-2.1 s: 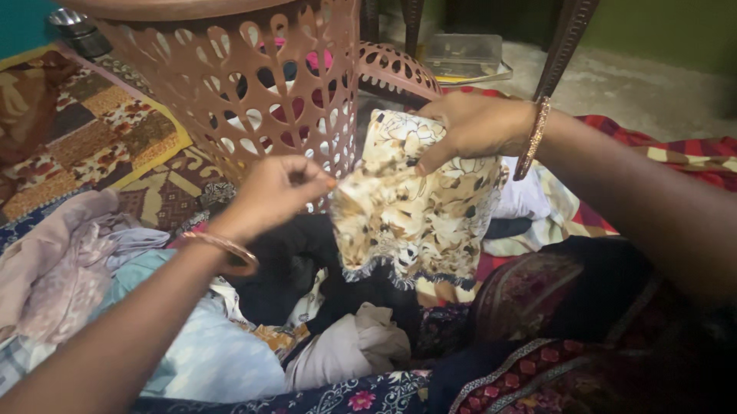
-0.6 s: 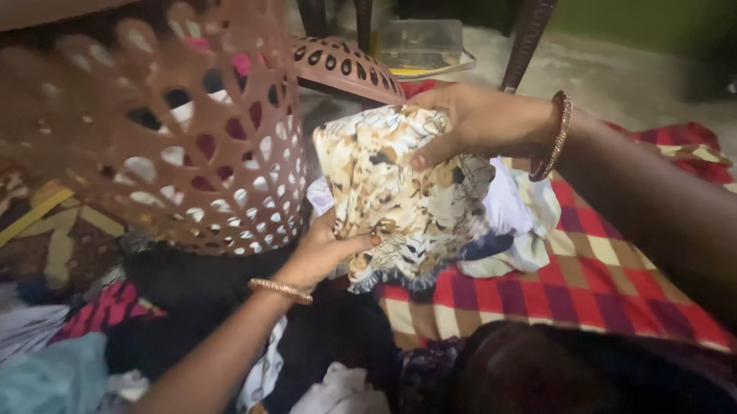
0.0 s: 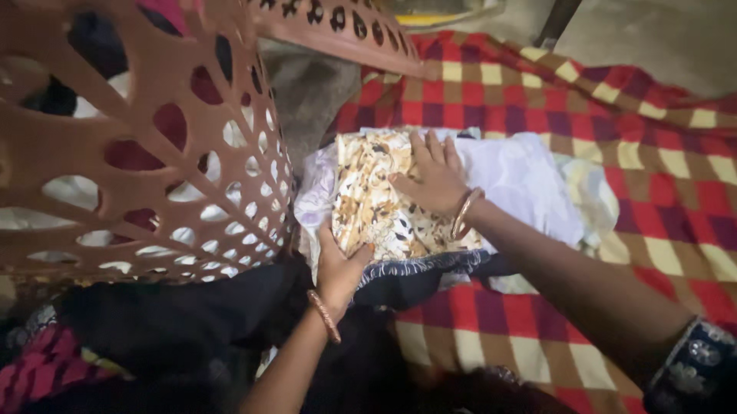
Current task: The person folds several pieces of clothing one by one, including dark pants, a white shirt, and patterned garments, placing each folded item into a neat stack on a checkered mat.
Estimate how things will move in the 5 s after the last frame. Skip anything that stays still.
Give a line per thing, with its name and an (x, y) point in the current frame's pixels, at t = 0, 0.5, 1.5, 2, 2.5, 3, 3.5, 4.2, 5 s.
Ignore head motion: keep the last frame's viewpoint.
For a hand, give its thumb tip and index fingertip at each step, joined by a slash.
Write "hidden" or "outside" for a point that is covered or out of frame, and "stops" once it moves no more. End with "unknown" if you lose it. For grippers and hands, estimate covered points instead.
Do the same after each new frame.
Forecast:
left hand: (370, 246)/(334, 212) (384, 193)/(370, 159) (386, 215)/(365, 176) (371, 228)/(348, 183) (275, 358)/(219, 262) outside/(71, 412) outside outside outside/(86, 381)
right hand: (396, 181)/(415, 136) (380, 193)/(378, 152) (378, 214)/(375, 173) (369, 236)/(358, 189) (290, 368)/(244, 265) outside outside outside outside

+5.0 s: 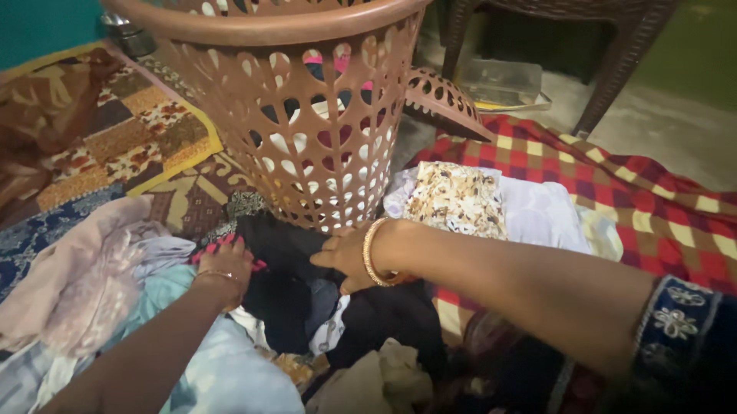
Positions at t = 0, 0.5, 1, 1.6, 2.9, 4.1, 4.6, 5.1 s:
pink and black striped shirt: (225, 247) (219, 246) (233, 249) (278, 225) (389, 244) (376, 272) (373, 238) (371, 241)
left hand: (233, 287)/(244, 258) (239, 281)/(245, 264) (226, 241)/(232, 242) (295, 141)/(292, 132) (326, 216)/(319, 176) (322, 232)/(311, 215) (261, 195)/(260, 183) (263, 157)/(279, 163)
right hand: (347, 297)/(314, 259) (343, 287)/(316, 258) (339, 264)/(324, 229) (314, 226)/(319, 153) (429, 159)/(449, 114) (474, 199)/(464, 191) (487, 121)/(481, 122) (483, 121)/(471, 126)

